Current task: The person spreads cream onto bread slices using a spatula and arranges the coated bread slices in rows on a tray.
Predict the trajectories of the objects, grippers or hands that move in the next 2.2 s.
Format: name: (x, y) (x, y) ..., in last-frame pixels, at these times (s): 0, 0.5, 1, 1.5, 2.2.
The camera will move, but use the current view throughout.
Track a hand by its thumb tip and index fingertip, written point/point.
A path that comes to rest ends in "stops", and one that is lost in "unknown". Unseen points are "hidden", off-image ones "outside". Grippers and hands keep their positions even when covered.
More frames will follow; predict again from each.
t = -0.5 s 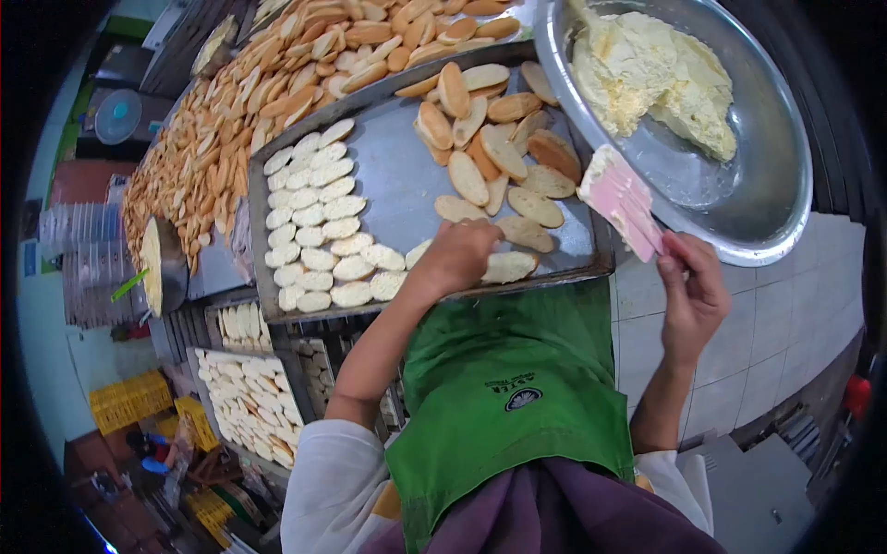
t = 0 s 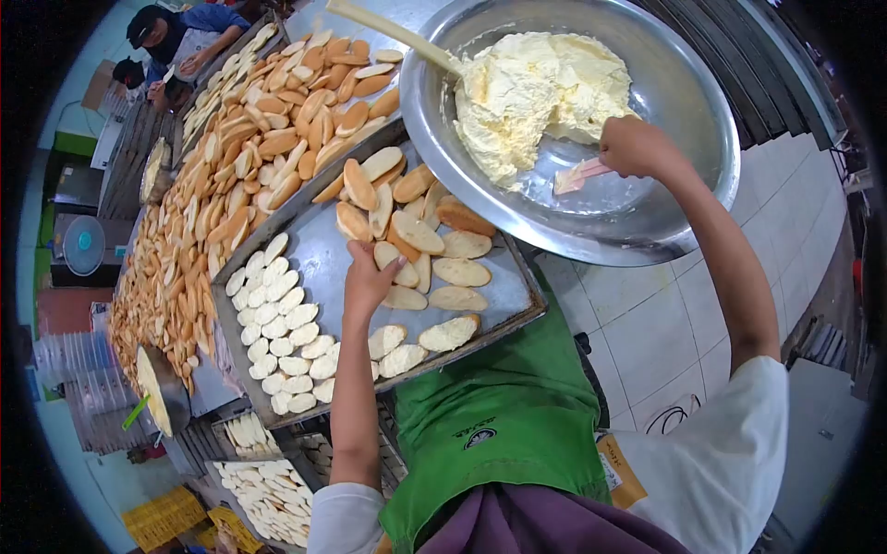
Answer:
pink spatula: (582, 173) (535, 166) (539, 139) (412, 301) (418, 267)
oval bread slice: (395, 263) (351, 262) (381, 267) (364, 307) (413, 327)
left hand: (400, 259)/(370, 249) (342, 250)/(347, 243) (357, 277)/(369, 237) (335, 320)/(345, 271) (379, 341)/(387, 271)
right hand: (614, 150)/(617, 156) (568, 159)/(570, 168) (600, 172)/(591, 172) (493, 307)/(478, 295) (503, 278)/(487, 268)

